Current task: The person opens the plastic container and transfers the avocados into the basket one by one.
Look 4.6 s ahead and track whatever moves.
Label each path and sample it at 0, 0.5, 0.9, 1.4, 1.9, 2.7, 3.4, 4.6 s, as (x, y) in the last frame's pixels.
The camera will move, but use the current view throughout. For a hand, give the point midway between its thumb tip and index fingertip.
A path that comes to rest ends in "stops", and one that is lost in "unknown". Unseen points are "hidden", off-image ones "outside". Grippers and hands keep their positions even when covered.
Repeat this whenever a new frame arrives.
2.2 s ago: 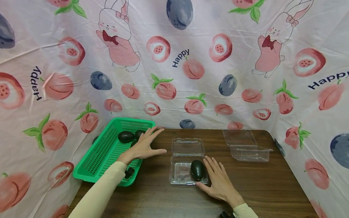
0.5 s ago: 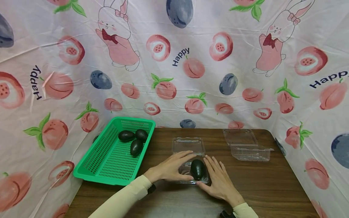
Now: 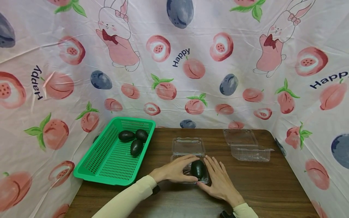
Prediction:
dark green avocado: (198, 170) (198, 170) (198, 169) (198, 169) (197, 169) (196, 169) (192, 162) (184, 150)
left hand: (192, 167) (194, 164) (194, 164) (197, 166) (196, 168) (195, 167) (192, 160) (183, 148)

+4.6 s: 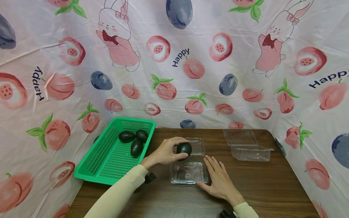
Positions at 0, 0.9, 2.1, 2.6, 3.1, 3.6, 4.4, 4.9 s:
dark green avocado: (184, 150) (172, 142) (152, 133) (144, 132) (138, 131) (133, 132) (126, 135) (123, 139)
left hand: (183, 148) (169, 139) (148, 131) (141, 128) (135, 128) (129, 128) (123, 130) (120, 135)

